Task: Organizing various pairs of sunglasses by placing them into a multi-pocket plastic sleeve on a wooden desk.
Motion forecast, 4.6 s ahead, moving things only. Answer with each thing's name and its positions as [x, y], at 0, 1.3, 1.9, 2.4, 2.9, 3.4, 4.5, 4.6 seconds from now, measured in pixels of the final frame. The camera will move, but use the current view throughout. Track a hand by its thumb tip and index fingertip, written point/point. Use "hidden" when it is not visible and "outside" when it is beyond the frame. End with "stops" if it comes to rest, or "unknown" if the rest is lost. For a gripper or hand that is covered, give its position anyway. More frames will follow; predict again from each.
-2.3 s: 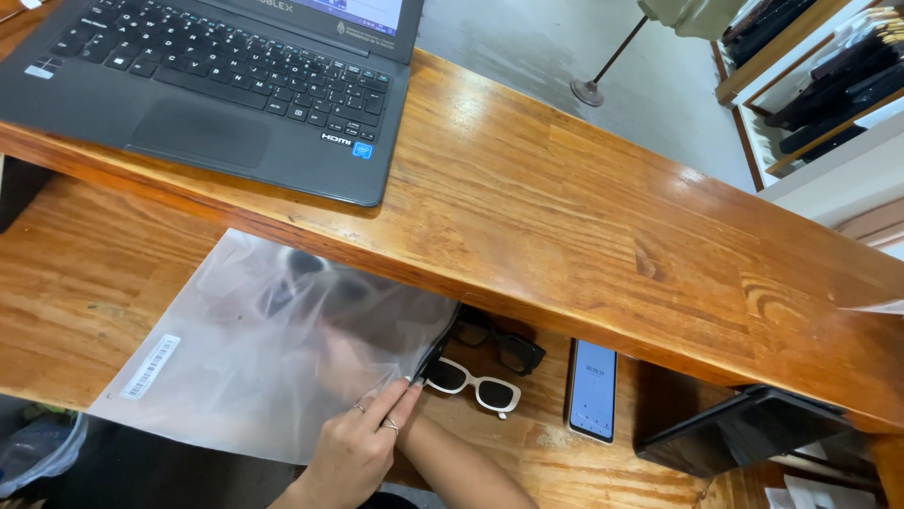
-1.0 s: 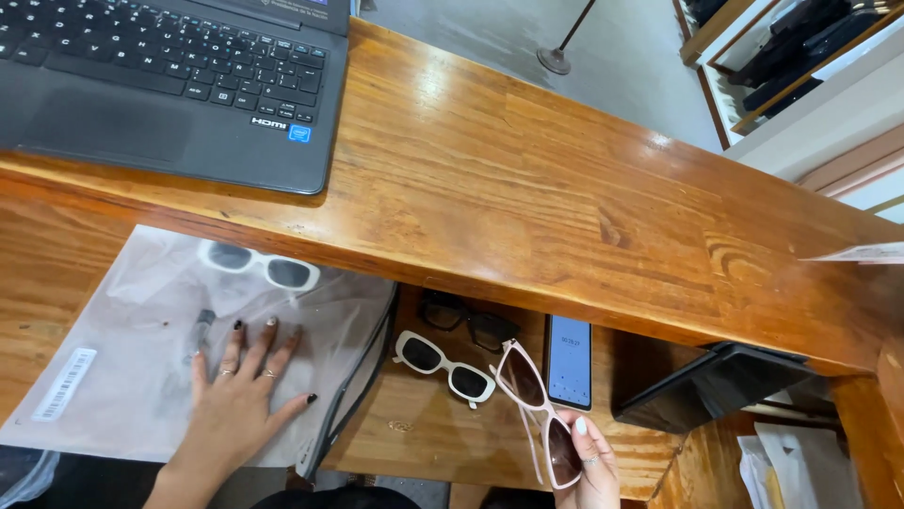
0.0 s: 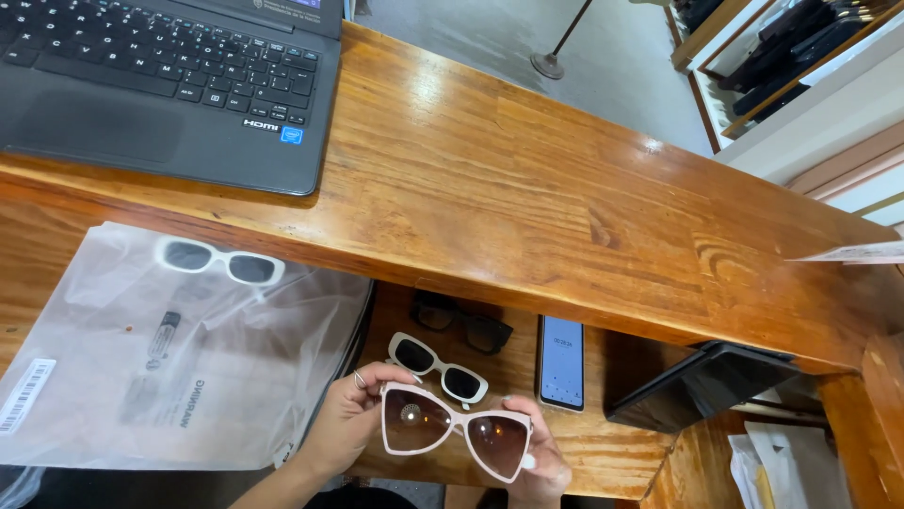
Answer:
pink cat-eye sunglasses: [458, 426] [439, 454] [434, 424] [439, 421] [441, 420] [428, 428] [422, 412] [422, 412]
left hand: [403, 391]/[413, 384] [379, 395]/[375, 400] [379, 386]/[382, 378] [381, 385]/[384, 387] [384, 390]/[401, 376] [381, 405]/[383, 363] [334, 393]/[347, 361] [332, 396]/[356, 370]
right hand: [526, 460]/[506, 402] [511, 416]/[520, 407] [485, 417]/[488, 398] [513, 413]/[493, 395] [512, 411]/[498, 388] [487, 432]/[485, 420] [352, 380]/[347, 372] [337, 374]/[326, 372]

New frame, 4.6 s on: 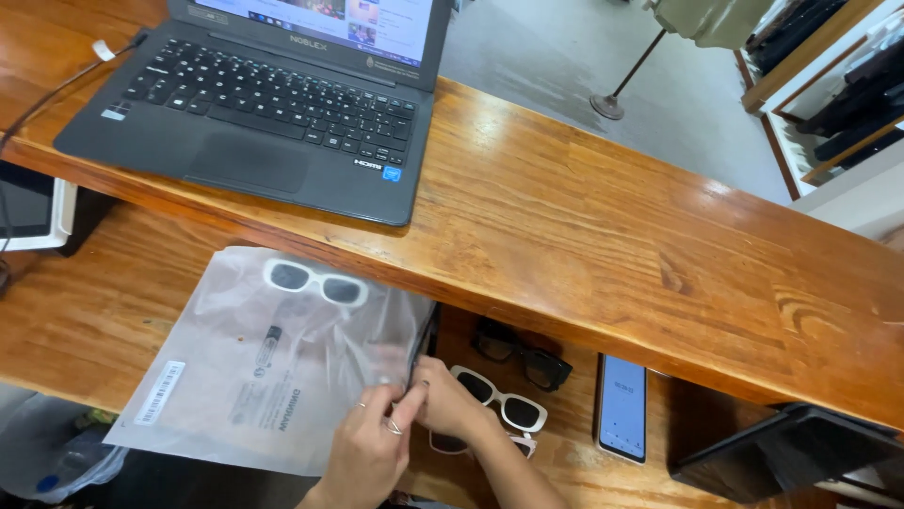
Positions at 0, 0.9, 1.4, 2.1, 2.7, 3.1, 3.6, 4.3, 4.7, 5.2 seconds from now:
translucent plastic zip bag: [282, 362] [280, 360] [267, 350] stops
white rectangular sunglasses: [315, 283] [331, 318] [461, 405] [515, 439] [508, 456] [521, 450] [521, 454] [513, 453] [506, 453] [510, 444]
left hand: [395, 410]/[420, 387] [391, 411]/[401, 404] [379, 425]/[387, 418] [430, 435]/[454, 420] [481, 498]/[444, 429] [454, 416]/[441, 445] [449, 442]/[443, 461] [440, 436]/[437, 460] [435, 424]/[438, 451] [434, 416]/[447, 433]
right hand: [399, 390]/[390, 386] [357, 350]/[356, 331] [486, 459]/[495, 420] [573, 501]/[547, 463] outside/[565, 470] [582, 498]/[573, 454] [554, 461]/[558, 446] [530, 465]/[560, 425] [575, 471]/[554, 435] [588, 495]/[576, 446]

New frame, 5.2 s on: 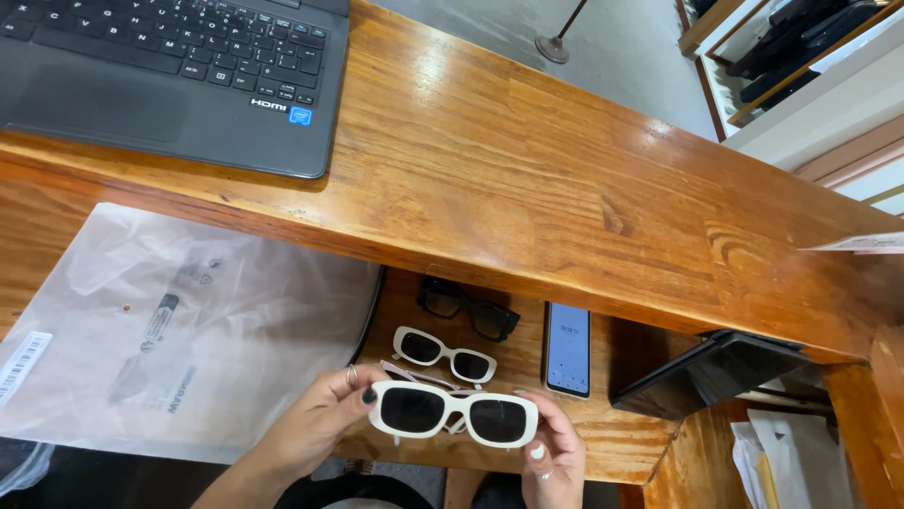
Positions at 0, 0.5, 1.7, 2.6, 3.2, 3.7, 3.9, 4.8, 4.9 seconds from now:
translucent plastic zip bag: [181, 336] [181, 336] [181, 336] [176, 346] [212, 347] [217, 356] [213, 348] [223, 344] [226, 344]
white rectangular sunglasses: [455, 410] [461, 445] [471, 409] [437, 384] [296, 324] [243, 269] stops
left hand: [377, 387]/[392, 402] [386, 443]/[424, 404] [385, 397]/[404, 364] [294, 401]/[326, 368] [331, 427]/[365, 361] [348, 443]/[384, 383] [344, 414]/[363, 364] [395, 425]/[404, 382] [398, 415]/[406, 398]
right hand: [536, 444]/[525, 397] [528, 460]/[526, 428] [532, 425]/[517, 400] [494, 421]/[492, 400] [348, 354]/[352, 345] [284, 287]/[296, 277] [280, 300]/[296, 273] [433, 439]/[469, 385] [436, 434]/[467, 385]

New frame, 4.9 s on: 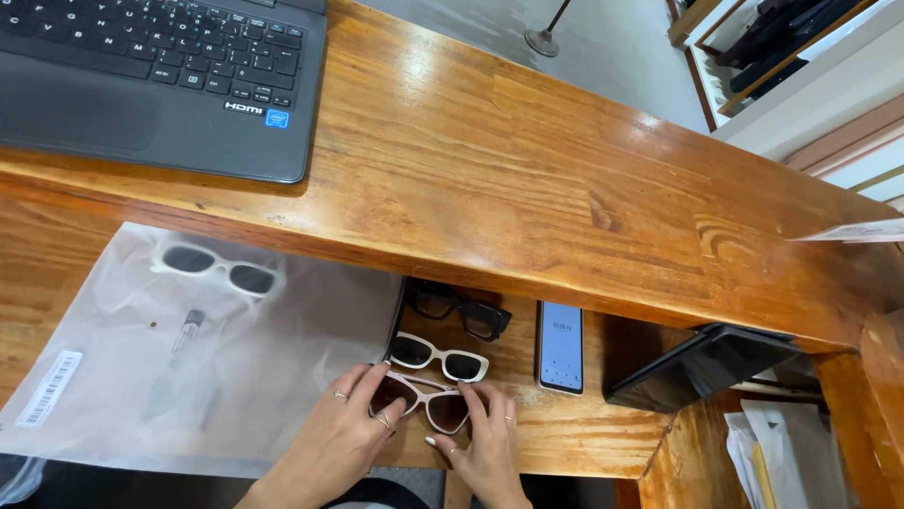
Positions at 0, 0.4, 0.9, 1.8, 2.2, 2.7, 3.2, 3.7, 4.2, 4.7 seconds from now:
translucent plastic zip bag: [208, 353] [209, 354] [205, 354] [220, 355] [226, 361] [213, 361] [207, 359] [207, 353] [212, 357] [210, 359]
pink cat-eye sunglasses: [424, 400] [435, 418] [500, 427] [364, 369] [287, 351] [216, 316] [204, 323] stops
white rectangular sunglasses: [438, 358] [438, 358] [438, 358] [438, 358] [438, 358] [438, 358] [438, 358] [435, 357] [478, 375] [359, 393]
left hand: [389, 418]/[397, 400] [347, 421]/[380, 393] [347, 412]/[374, 386] [359, 429]/[372, 363] [366, 433]/[382, 371] [355, 422]/[375, 372] [344, 405]/[364, 380] [362, 413]/[383, 381] [366, 417]/[366, 375] [368, 430]/[391, 373]
right hand: [430, 434]/[459, 385] [452, 447]/[469, 405] [508, 460]/[534, 417] [392, 400]/[400, 351] [337, 368]/[348, 334] [264, 347]/[264, 309] [425, 396]/[426, 374] [456, 384]/[470, 353] [495, 415]/[513, 385] [397, 411]/[398, 376]

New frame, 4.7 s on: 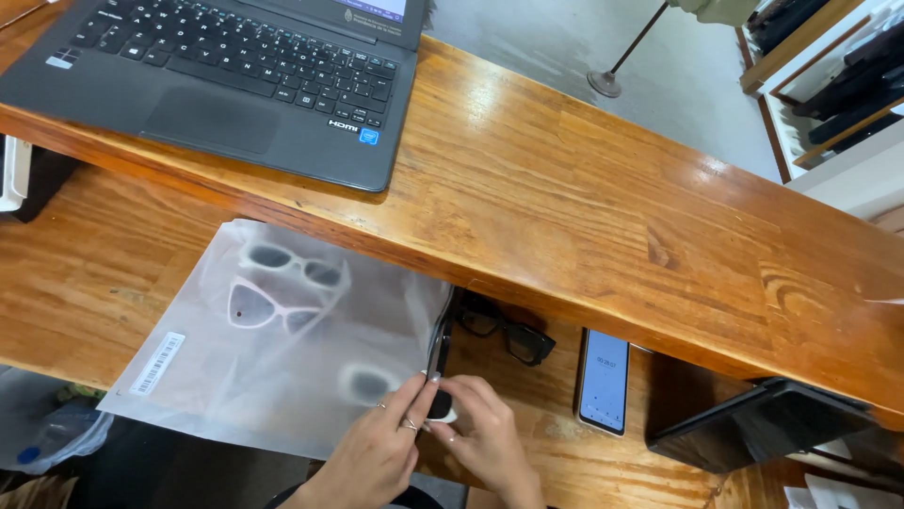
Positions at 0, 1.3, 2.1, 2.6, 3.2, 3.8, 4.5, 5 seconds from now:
white rectangular sunglasses: [404, 394] [246, 348] stops
black sunglasses: [503, 329] [503, 329] [512, 361] [474, 412] [368, 397] [356, 353] stops
left hand: [405, 436]/[433, 382] [398, 410]/[411, 384] [399, 422]/[412, 386] [398, 420]/[414, 377] [399, 440]/[427, 384] [400, 439]/[429, 392] [449, 288]/[442, 287] [443, 272]/[436, 264]
right hand: [435, 420]/[440, 386] [425, 392]/[422, 376] [521, 395]/[545, 361] [483, 449]/[506, 402] [412, 391]/[412, 353] [458, 354]/[455, 336] [452, 298]/[445, 295] [427, 372]/[425, 384]

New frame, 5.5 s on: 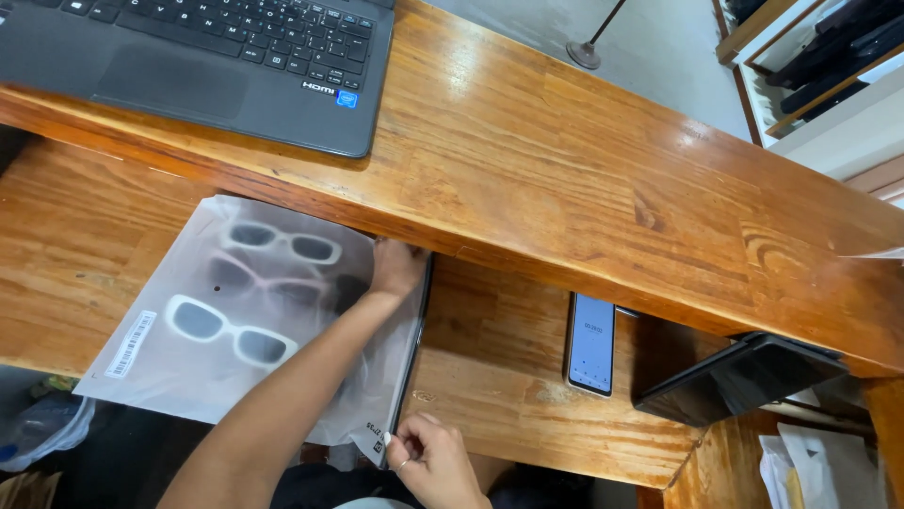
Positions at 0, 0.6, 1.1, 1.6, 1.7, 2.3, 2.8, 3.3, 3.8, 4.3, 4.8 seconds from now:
translucent plastic zip bag: [266, 325] [276, 324] [278, 324] [271, 328] [270, 324] [269, 325] [285, 330] [283, 326] [283, 325] [285, 322] [280, 327]
left hand: [445, 253]/[435, 249] [385, 469]/[379, 430] [377, 450]/[368, 458] [372, 455]/[360, 457] [372, 461]/[363, 458] [362, 463]/[350, 466] [406, 474]/[385, 455] [411, 398]/[406, 375] [389, 371]/[395, 378] [406, 377]/[416, 362] [394, 396]/[425, 387]
right hand: [397, 441]/[404, 452] [412, 438]/[409, 435] [399, 438]/[388, 430] [416, 413]/[390, 414] [421, 396]/[401, 395] [463, 300]/[455, 284] [425, 373]/[426, 365] [413, 373]/[422, 378] [415, 376]/[423, 387] [407, 366]/[417, 386] [311, 366]/[319, 332]

